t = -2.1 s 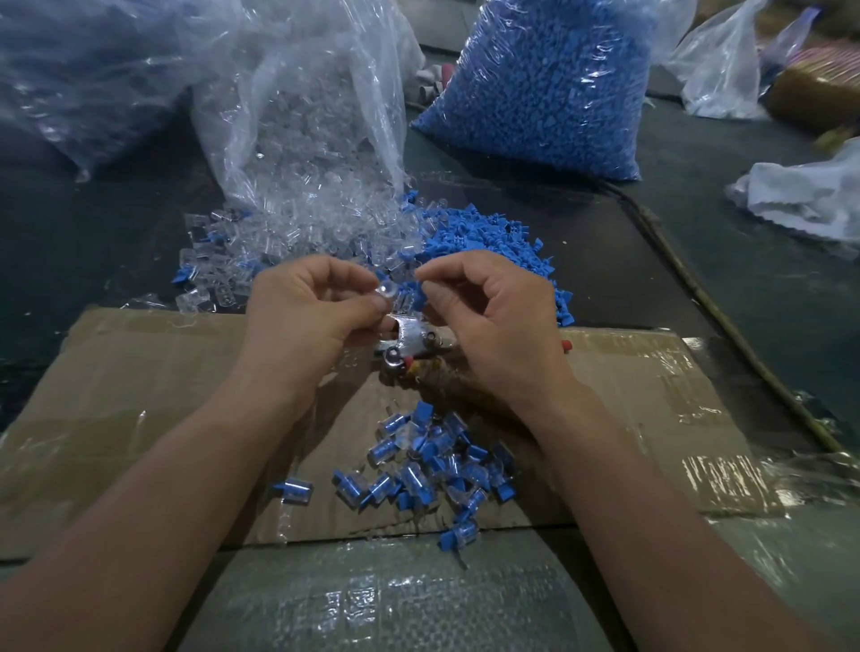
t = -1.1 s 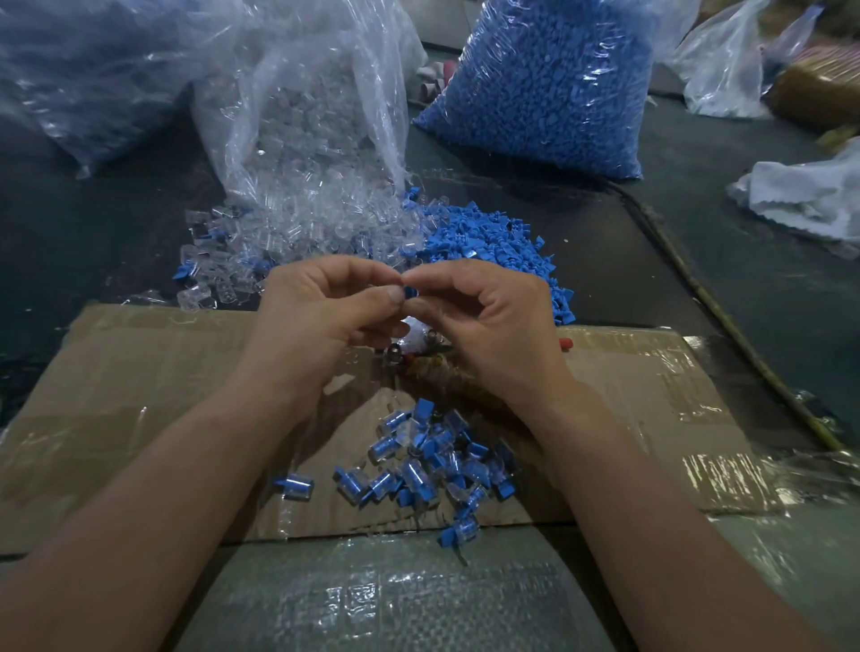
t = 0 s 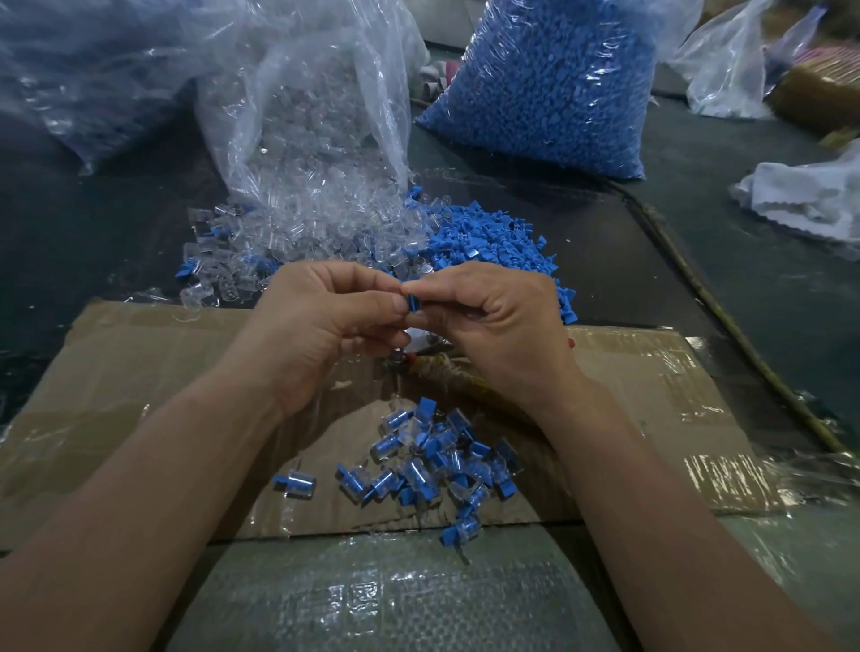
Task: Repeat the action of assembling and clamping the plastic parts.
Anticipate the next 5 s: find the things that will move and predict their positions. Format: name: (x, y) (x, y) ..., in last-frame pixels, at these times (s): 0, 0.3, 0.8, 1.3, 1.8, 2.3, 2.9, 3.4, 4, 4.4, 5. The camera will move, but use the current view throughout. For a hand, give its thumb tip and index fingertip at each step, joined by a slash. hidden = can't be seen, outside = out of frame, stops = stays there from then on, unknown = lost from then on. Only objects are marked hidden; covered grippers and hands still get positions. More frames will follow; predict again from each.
metal pliers with taped handle: (443, 366) (443, 366) (449, 364) (464, 320) (451, 281) (446, 290) (443, 291) (474, 282) (450, 345) (448, 355) (454, 363)
clear plastic housing: (406, 304) (396, 295) (387, 288) (372, 278) (375, 273) (377, 269) (375, 268) (432, 374) (419, 410) stops
blue plastic insert: (414, 302) (399, 286) (390, 276) (369, 266) (371, 262) (371, 256) (368, 258) (441, 378) (425, 398) stops
left hand: (408, 314)/(407, 300) (397, 297)/(393, 288) (387, 285)/(380, 276) (369, 277)/(365, 266) (370, 270)/(369, 263) (377, 265)/(375, 257) (371, 267)/(370, 260) (429, 379)/(436, 363) (359, 294)/(352, 242) (364, 298)/(361, 291) (363, 279)/(361, 291)
right hand: (410, 307)/(403, 270) (434, 326)/(434, 289) (464, 416)/(453, 335) (482, 337)/(474, 324) (463, 321)/(462, 291) (446, 334)/(449, 306) (443, 328)/(441, 303) (480, 320)/(480, 282) (436, 395)/(443, 323) (428, 361)/(438, 329) (526, 264)/(527, 281)

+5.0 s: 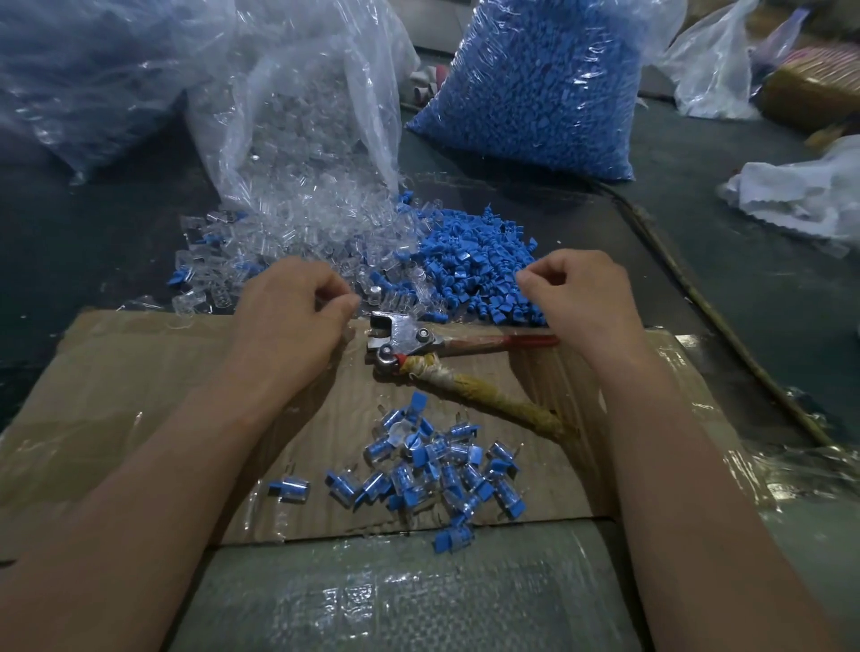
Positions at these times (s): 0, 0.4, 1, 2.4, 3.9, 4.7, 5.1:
clear plastic housing: (357, 298) (372, 291) (367, 282) (394, 307) (391, 308) (381, 302) (374, 295)
blue plastic insert: hidden (482, 317) (462, 274) (406, 298) (401, 302) (383, 291) (376, 284)
left hand: (355, 283)/(352, 295) (367, 283)/(368, 295) (363, 282)/(365, 294) (401, 318)/(405, 297) (386, 317)/(392, 301) (377, 303)/(373, 293) (375, 298)/(366, 284)
right hand: (516, 266)/(517, 283) (478, 308)/(481, 304) (456, 283)/(454, 271) (399, 307)/(411, 298) (396, 321)/(388, 286) (419, 330)/(425, 296) (436, 407)/(431, 331)

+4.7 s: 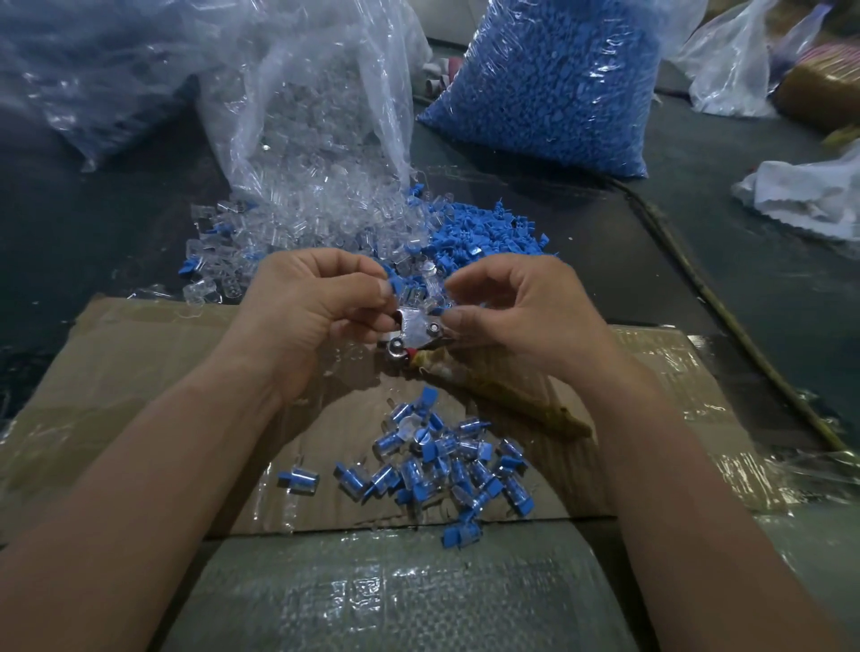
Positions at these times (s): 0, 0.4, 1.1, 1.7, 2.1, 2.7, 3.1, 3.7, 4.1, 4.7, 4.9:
metal pliers with taped handle: (450, 363) (450, 359) (471, 284) (451, 289) (453, 290) (449, 290) (464, 313) (456, 355) (456, 353) (459, 361) (459, 361)
clear plastic housing: (394, 294) (387, 287) (379, 271) (381, 263) (383, 266) (378, 264) (397, 281) hidden hidden hidden hidden
blue plastic insert: (396, 284) (390, 277) (376, 257) (375, 250) (377, 254) (371, 252) (398, 269) hidden hidden hidden hidden
left hand: (390, 295)/(386, 285) (389, 291)/(379, 276) (375, 269)/(370, 262) (377, 266)/(372, 252) (379, 267)/(377, 256) (375, 264)/(373, 255) (388, 281)/(391, 268) (432, 342)/(437, 340) (355, 289)/(344, 226) (346, 282)/(352, 267) (373, 273)/(364, 273)
right hand: (431, 324)/(439, 290) (446, 402)/(442, 326) (490, 317)/(486, 302) (451, 332)/(455, 302) (454, 330)/(455, 306) (453, 328)/(449, 305) (466, 335)/(464, 313) (438, 405)/(443, 331) (434, 355)/(448, 327) (488, 278)/(488, 292) (495, 270)/(496, 286)

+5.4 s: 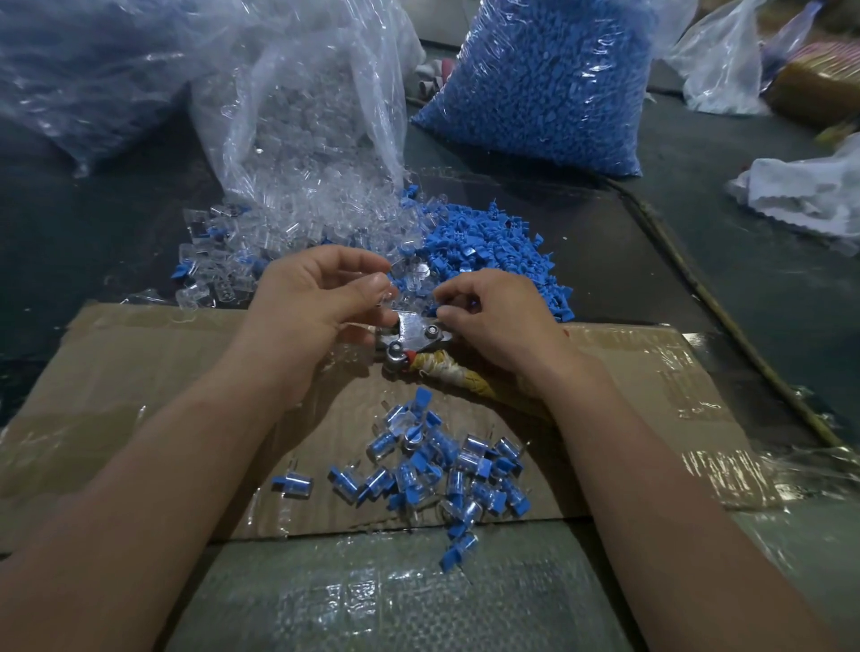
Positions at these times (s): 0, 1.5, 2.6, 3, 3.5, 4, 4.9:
clear plastic housing: (390, 276) (397, 283) (404, 300) (399, 298) (406, 306) (403, 300) (400, 308)
blue plastic insert: (437, 304) (443, 269) (408, 292) (409, 296) (412, 302) (409, 298) (407, 307)
left hand: (384, 283)/(390, 271) (392, 284)/(401, 271) (398, 298)/(410, 285) (401, 293)/(401, 288) (419, 315)/(412, 301) (405, 307)/(403, 299) (405, 319)/(403, 304)
right hand: (433, 303)/(425, 288) (434, 279)/(430, 264) (402, 298)/(417, 304) (391, 317)/(385, 273) (391, 322)/(412, 289) (396, 315)/(390, 268) (404, 311)/(396, 281)

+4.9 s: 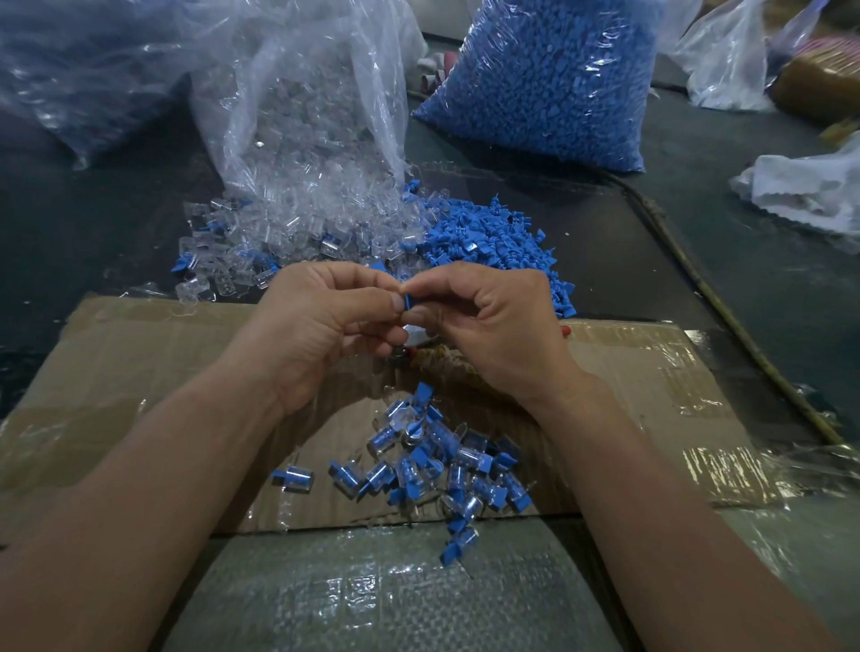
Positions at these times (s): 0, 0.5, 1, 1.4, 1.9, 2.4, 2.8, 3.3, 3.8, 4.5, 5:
metal pliers with taped handle: (446, 360) (446, 360) (452, 349) (467, 305) (449, 281) (447, 284) (442, 288) (446, 286) (458, 320) (458, 348) (457, 354)
clear plastic housing: (402, 302) (389, 293) (381, 285) (371, 276) (373, 269) (377, 268) (375, 268) (375, 268) (428, 398) hidden hidden
blue plastic insert: (408, 301) (392, 282) (382, 272) (368, 263) (370, 257) (372, 256) (368, 257) (368, 255) (438, 396) (457, 405) (457, 405)
left hand: (407, 314)/(405, 299) (386, 291)/(388, 284) (376, 283)/(378, 275) (364, 270)/(365, 262) (367, 264)/(369, 257) (370, 266)/(372, 257) (366, 263)/(371, 254) (361, 262)/(365, 253) (436, 393)/(450, 380) (347, 283)/(346, 241) (355, 292)/(352, 277)
right hand: (406, 306)/(398, 275) (436, 326)/(438, 282) (463, 382)/(447, 326) (489, 328)/(481, 319) (441, 307)/(457, 290) (440, 317)/(449, 299) (439, 320)/(444, 303) (437, 314)/(445, 301) (439, 358)/(459, 318) (438, 380)/(447, 312) (504, 255)/(502, 270)

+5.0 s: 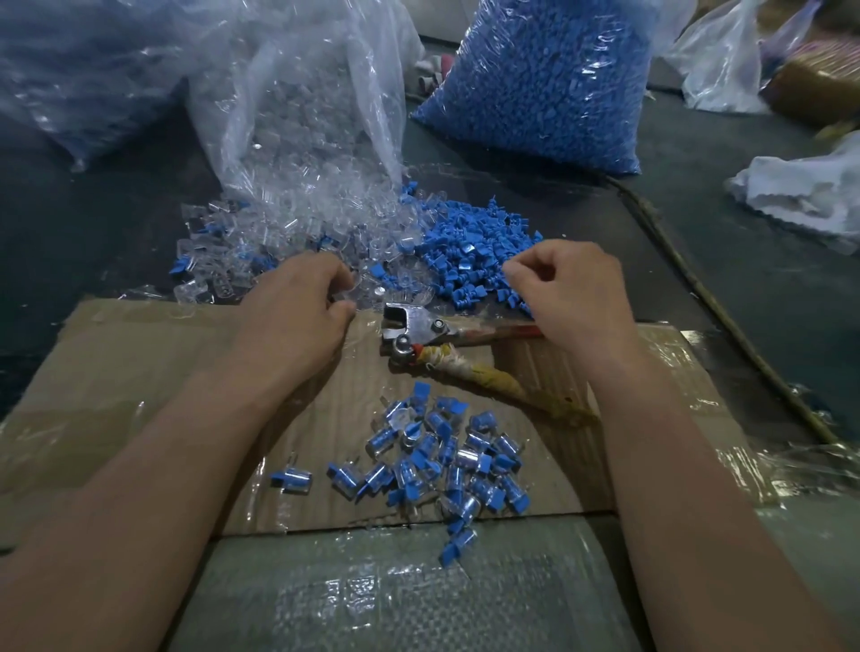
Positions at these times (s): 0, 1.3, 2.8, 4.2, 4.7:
clear plastic housing: hidden (383, 270) (408, 288) (401, 299) (404, 302)
blue plastic insert: hidden (429, 273) (415, 287) (411, 293) (412, 300)
left hand: (353, 294)/(350, 279) (371, 280)/(387, 264) (412, 306)/(413, 287) (398, 314)/(403, 295) (404, 316)/(406, 299)
right hand: (502, 256)/(499, 272) (430, 274)/(419, 265) (391, 303)/(410, 277) (401, 308)/(397, 269) (405, 308)/(400, 275)

